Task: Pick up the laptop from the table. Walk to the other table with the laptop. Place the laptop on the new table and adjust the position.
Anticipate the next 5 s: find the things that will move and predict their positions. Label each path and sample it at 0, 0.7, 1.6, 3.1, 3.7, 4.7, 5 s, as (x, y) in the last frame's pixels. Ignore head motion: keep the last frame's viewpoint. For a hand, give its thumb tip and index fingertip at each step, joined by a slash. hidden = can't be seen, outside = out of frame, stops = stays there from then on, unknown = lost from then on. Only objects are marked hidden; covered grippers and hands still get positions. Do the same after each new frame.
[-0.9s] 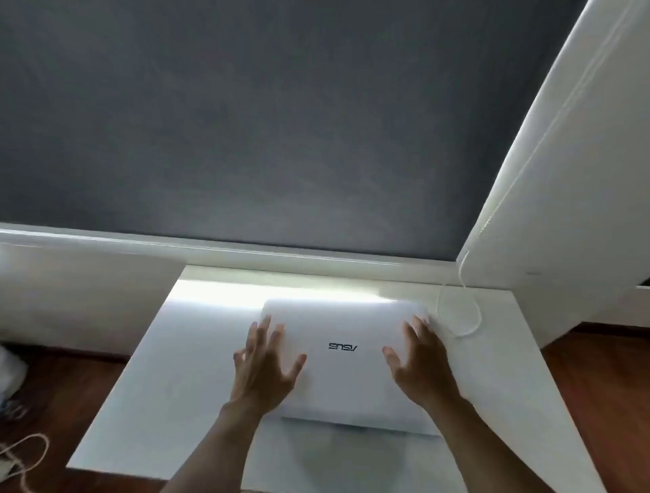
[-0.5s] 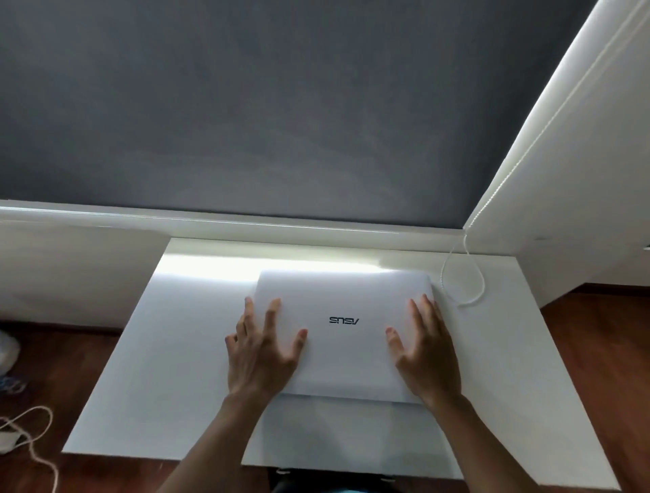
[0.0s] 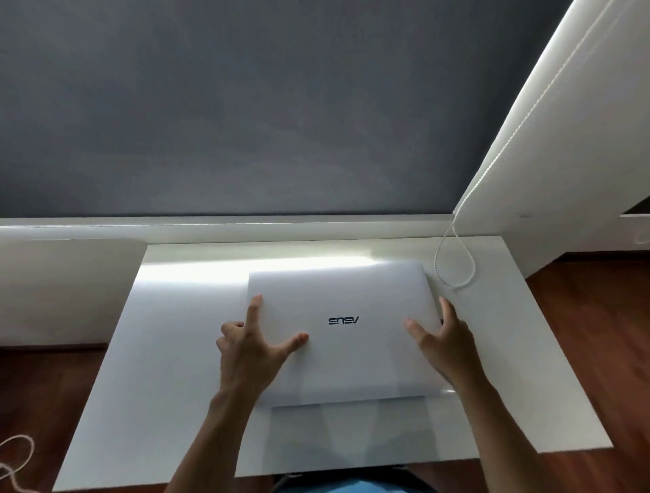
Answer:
white ASUS laptop: (344, 331) (363, 394) outside hidden hidden hidden hidden
left hand: (305, 334)/(258, 296) (323, 430)/(255, 397) outside unknown
right hand: (407, 322)/(439, 299) (420, 367)/(416, 316) outside unknown

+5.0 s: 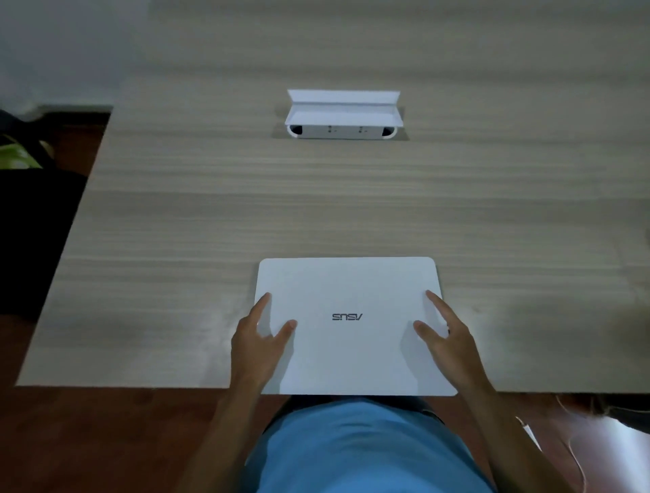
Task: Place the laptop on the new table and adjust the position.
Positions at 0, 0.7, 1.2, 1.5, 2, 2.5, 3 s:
white ASUS laptop: (349, 324) (346, 278) (346, 281) (345, 282) (346, 283) (345, 280) (348, 214)
left hand: (293, 319)/(268, 292) (294, 279)/(270, 257) (307, 287)/(271, 261) (309, 294)/(271, 262) (326, 333)/(287, 279) (322, 340)/(287, 284) (323, 266)/(294, 217)
right hand: (417, 321)/(426, 290) (403, 288)/(421, 257) (402, 291)/(423, 259) (401, 294)/(422, 263) (388, 316)/(416, 275) (379, 341)/(404, 289) (377, 267)/(401, 223)

